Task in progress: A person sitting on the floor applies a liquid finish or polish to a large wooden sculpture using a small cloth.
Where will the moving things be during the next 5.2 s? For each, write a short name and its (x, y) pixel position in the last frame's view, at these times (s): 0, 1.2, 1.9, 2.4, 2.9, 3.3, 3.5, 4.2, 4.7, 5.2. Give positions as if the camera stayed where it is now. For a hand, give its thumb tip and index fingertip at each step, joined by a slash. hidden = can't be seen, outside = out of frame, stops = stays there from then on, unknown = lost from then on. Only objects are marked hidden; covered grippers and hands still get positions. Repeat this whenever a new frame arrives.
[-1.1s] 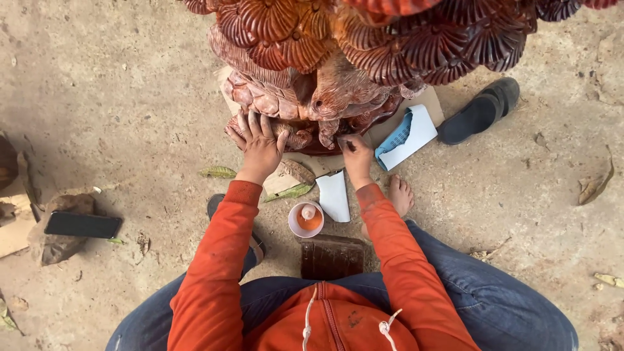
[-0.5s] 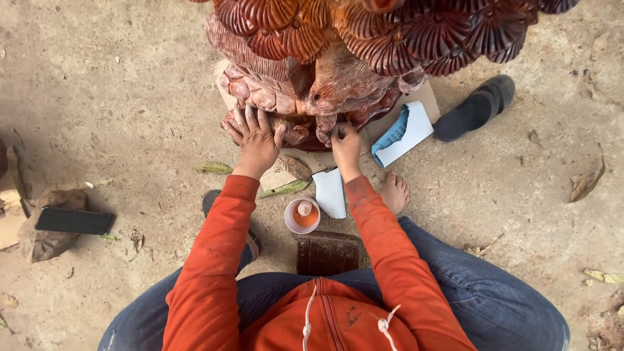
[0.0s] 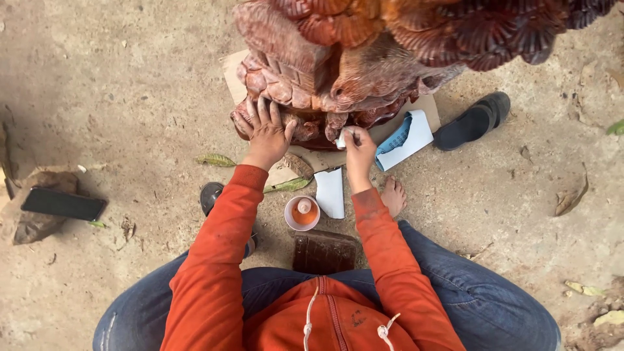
small whitish cloth: (341, 140) (332, 135) (333, 140) (327, 152) (335, 146) (334, 142) (328, 135) (331, 138) (337, 157) (333, 141)
left hand: (297, 122)/(274, 102) (297, 123)/(274, 104) (300, 129)/(284, 110) (334, 157)/(324, 146) (326, 127)/(329, 118) (325, 132)/(322, 119) (325, 143)/(325, 140) (328, 142)/(327, 143) (330, 158)/(323, 154) (332, 142)/(325, 142)
right hand: (347, 129)/(347, 127) (336, 129)/(338, 131) (334, 134)/(337, 138) (331, 153)/(332, 147) (340, 152)/(339, 144) (344, 155)/(342, 147) (346, 156)/(344, 147) (345, 158)/(342, 150) (352, 157)/(351, 148) (355, 155)/(353, 149)

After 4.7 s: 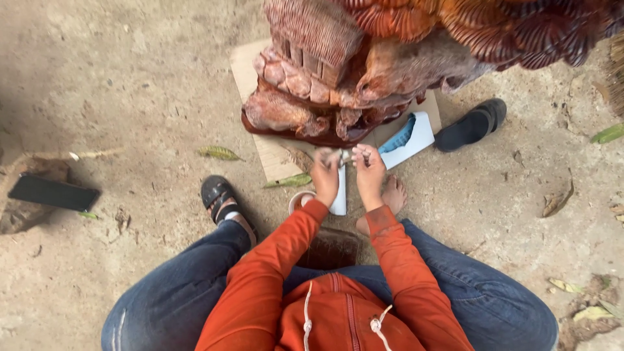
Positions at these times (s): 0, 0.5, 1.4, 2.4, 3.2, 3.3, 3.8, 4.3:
small whitish cloth: (344, 156) (341, 141) (345, 144) (343, 145) (342, 143) (339, 135) (338, 137) (337, 132)
left hand: (337, 158)/(331, 153) (338, 142)/(332, 141) (341, 144)/(336, 151) (320, 137)/(316, 135) (315, 108)/(287, 99) (315, 112)/(288, 98) (312, 136)/(286, 98) (308, 139)/(285, 100)
right hand: (359, 157)/(358, 148) (362, 156)/(361, 149) (356, 157)/(355, 150) (341, 145)/(346, 145) (343, 135)/(351, 141) (341, 130)/(350, 137) (340, 131)/(348, 138) (335, 129)/(342, 136)

